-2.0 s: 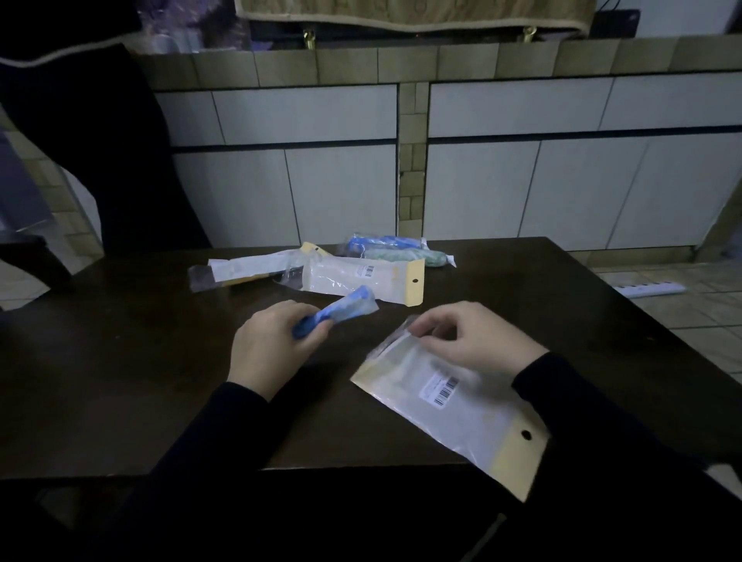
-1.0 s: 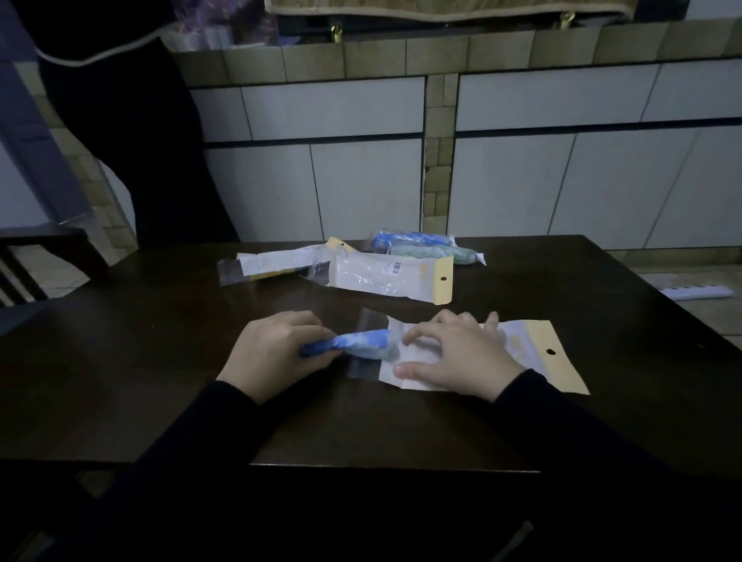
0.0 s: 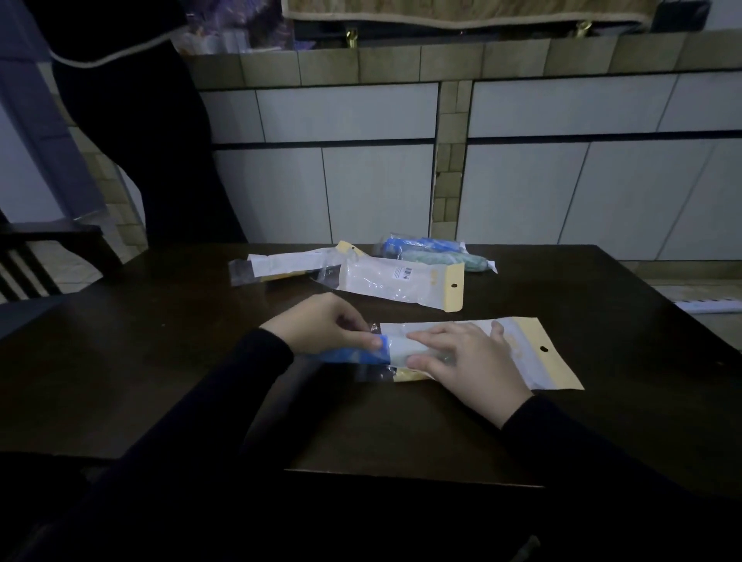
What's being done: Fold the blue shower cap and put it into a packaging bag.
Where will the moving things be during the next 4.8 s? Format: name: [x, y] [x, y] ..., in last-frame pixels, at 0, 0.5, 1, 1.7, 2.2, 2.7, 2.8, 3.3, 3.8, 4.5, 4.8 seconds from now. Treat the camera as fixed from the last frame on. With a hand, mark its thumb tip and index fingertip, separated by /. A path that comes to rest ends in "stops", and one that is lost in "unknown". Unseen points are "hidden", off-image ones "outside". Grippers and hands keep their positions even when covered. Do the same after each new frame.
folded blue shower cap: [365, 352] [376, 347] [381, 345] [419, 382] [418, 386] [421, 380] [422, 382] [420, 374] [427, 381] [423, 375] [423, 376]
yellow-topped floral packaging bag: [482, 352] [484, 351] [484, 347] [441, 346] [445, 347] [446, 338] [446, 339] [442, 332] [435, 337] [426, 331] [421, 329]
left hand: [385, 346]/[374, 342] [387, 348]/[382, 339] [375, 342]/[371, 350] [366, 366]/[390, 336] [396, 368]/[401, 362] [397, 367]/[404, 363] [397, 365]/[402, 365] [396, 347]/[400, 354] [413, 341]/[401, 364] [401, 345]/[395, 352] [419, 335]/[388, 347]
right hand: [407, 348]/[406, 326] [403, 347]/[404, 318] [428, 341]/[428, 317] [455, 362]/[435, 348] [452, 425]/[439, 384] [461, 375]/[462, 376] [455, 393]/[456, 383] [453, 377]/[466, 376] [462, 359]/[476, 379] [434, 337]/[464, 358] [421, 336]/[461, 350]

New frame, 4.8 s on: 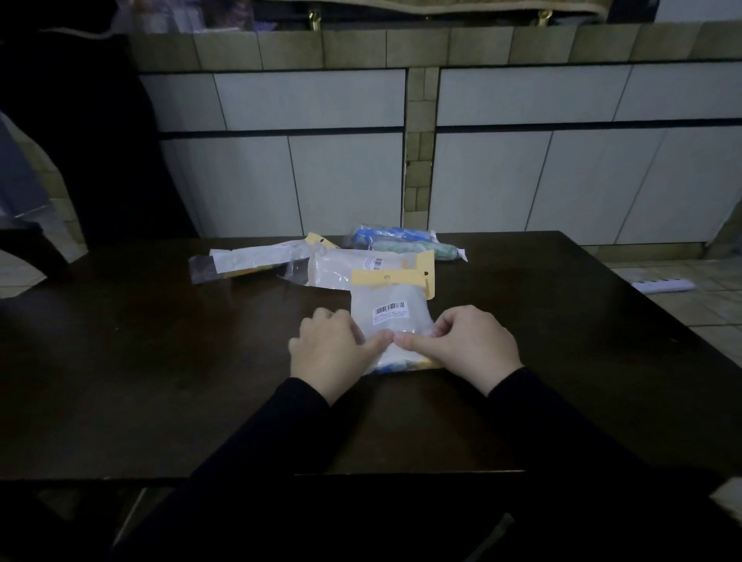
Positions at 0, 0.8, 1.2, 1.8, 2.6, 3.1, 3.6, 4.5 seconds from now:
folded blue shower cap: [395, 367] hidden hidden [394, 273] [480, 290] [462, 271] [462, 282] [462, 282]
yellow-topped floral packaging bag: [392, 320] [381, 292] [383, 268] [397, 267] [481, 288] [463, 281] stops
floral bag with pink cap: [359, 265] [359, 265] [359, 265] [359, 265] [369, 266] [359, 283] [348, 284] [308, 270]
left hand: [390, 327]/[359, 340] [360, 322]/[360, 331] [366, 296]/[352, 292] [372, 296]/[385, 304] [391, 284]/[382, 264] [371, 286]/[361, 261] [276, 283]/[264, 274] [313, 292]/[308, 253]
right hand: [392, 327]/[432, 340] [405, 306]/[408, 319] [399, 296]/[410, 313] [414, 303]/[417, 298] [499, 294]/[509, 295] [452, 270]/[470, 257] [308, 312]/[310, 276] [346, 281]/[341, 277]

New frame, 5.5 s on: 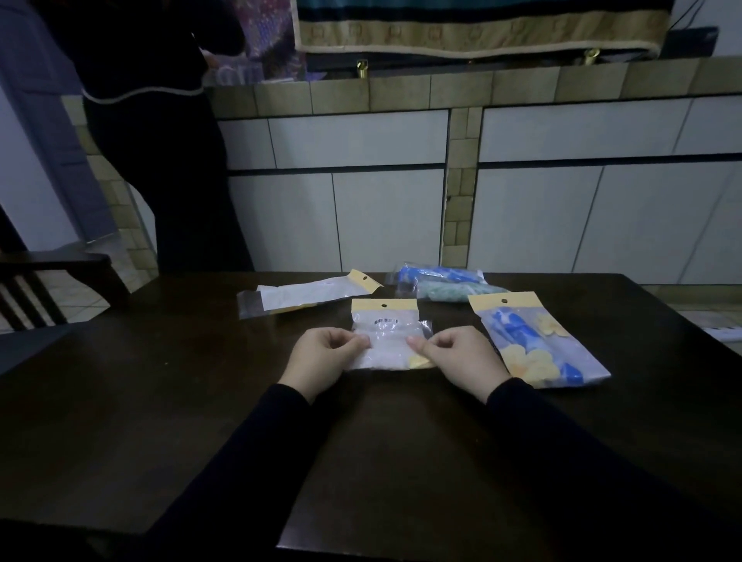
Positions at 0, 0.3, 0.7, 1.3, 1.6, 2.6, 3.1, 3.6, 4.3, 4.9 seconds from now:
floral bag with pink cap: [388, 336] [390, 337] [385, 334] [386, 335] [378, 299] [401, 307] [469, 345] [485, 348] stops
left hand: [371, 336]/[371, 344] [371, 342]/[364, 343] [378, 343]/[389, 336] [365, 342]/[359, 338] [376, 311]/[378, 301] [378, 317]/[359, 297] [372, 348]/[353, 332] [335, 332]/[328, 319] [268, 311]/[269, 312] [289, 320]/[282, 283]
right hand: [405, 335]/[422, 363] [408, 339]/[425, 349] [410, 342]/[390, 326] [411, 345]/[416, 335] [385, 314]/[393, 316] [430, 305]/[432, 305] [493, 331]/[513, 349] [380, 334]/[387, 328] [284, 309]/[282, 284] [318, 308]/[313, 303]

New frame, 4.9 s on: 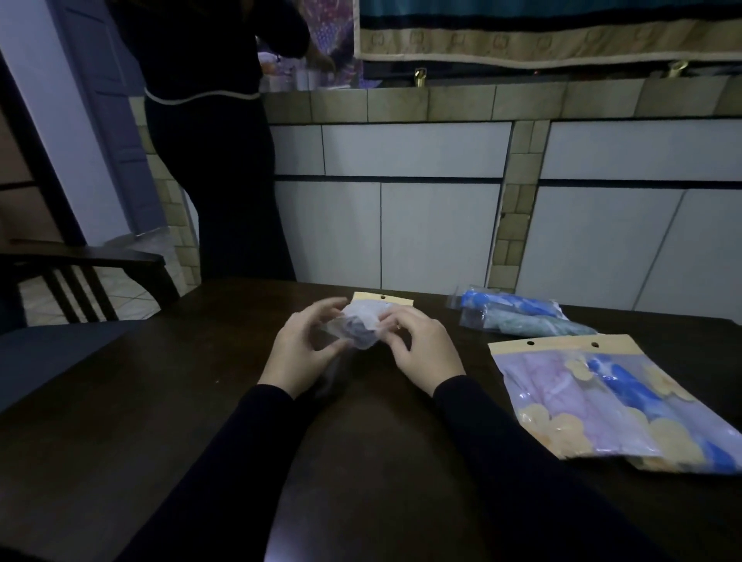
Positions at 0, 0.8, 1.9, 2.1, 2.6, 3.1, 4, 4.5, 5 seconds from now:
floral bag with purple cap: [369, 321] [395, 336] [405, 317] [404, 307] [397, 313] [389, 311] [484, 352] [505, 382] [535, 399]
left hand: [350, 345]/[347, 304] [370, 340]/[369, 346] [382, 341]/[372, 346] [385, 334]/[380, 335] [379, 326]/[387, 333] [380, 328]/[382, 333] [454, 366]/[448, 354] [482, 394]/[455, 367] [489, 368]/[482, 365]
right hand: [382, 334]/[377, 328] [414, 344]/[416, 352] [400, 339]/[429, 347] [404, 327]/[419, 333] [421, 325]/[415, 338] [417, 324]/[430, 315] [499, 347]/[519, 357] [533, 386]/[552, 411] [571, 371]/[588, 368]

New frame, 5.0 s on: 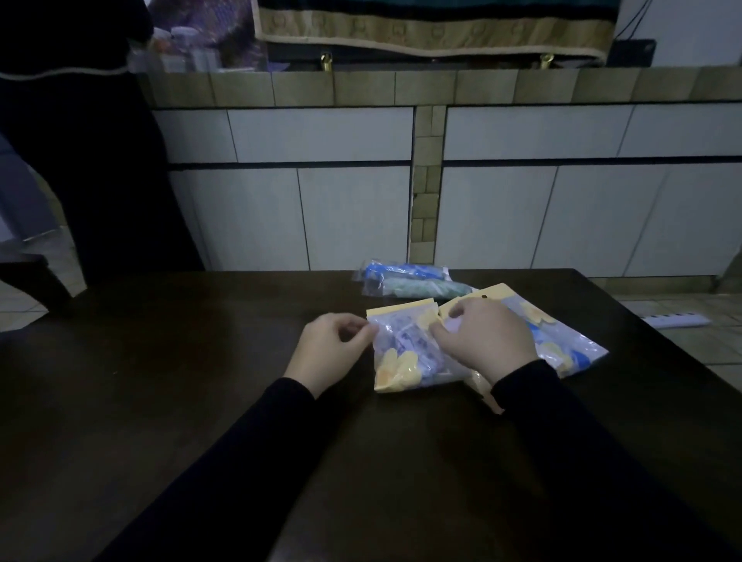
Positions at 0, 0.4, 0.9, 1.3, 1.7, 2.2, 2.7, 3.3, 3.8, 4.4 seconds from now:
clear packet with green cap: [420, 287] [397, 284] [422, 280] [375, 274] [369, 302] [368, 308] [356, 300] [365, 264] [355, 264] [364, 262]
left hand: [373, 325]/[371, 324] [365, 298]/[358, 284] [372, 285]/[370, 285] [368, 285]/[361, 265] [361, 312]/[365, 291] [361, 308]/[366, 316] [364, 319]/[358, 312] [359, 309]/[352, 298] [356, 297]/[359, 287] [365, 295]/[352, 281]
right hand: [435, 319]/[452, 315] [400, 282]/[399, 272] [381, 281]/[384, 264] [378, 280]/[381, 261] [373, 309]/[369, 295] [373, 300]/[371, 308] [370, 308]/[385, 313] [368, 298]/[387, 312] [369, 291]/[371, 301] [366, 279]/[365, 312]

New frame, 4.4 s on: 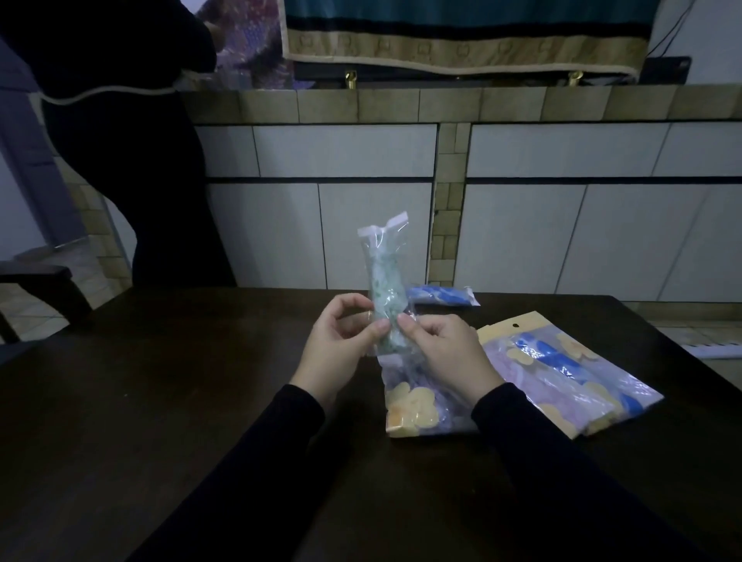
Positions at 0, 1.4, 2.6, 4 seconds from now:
clear packet with green cap: [390, 287] [369, 362] stops
clear packet with blue cap: [439, 297] [408, 283] [390, 246] [402, 303]
left hand: [390, 324]/[377, 308] [365, 298]/[364, 293] [382, 266]/[379, 243] [395, 309]/[393, 309]
right hand: [392, 307]/[389, 340] [415, 299]/[416, 287] [401, 266]/[396, 251] [412, 311]/[410, 309]

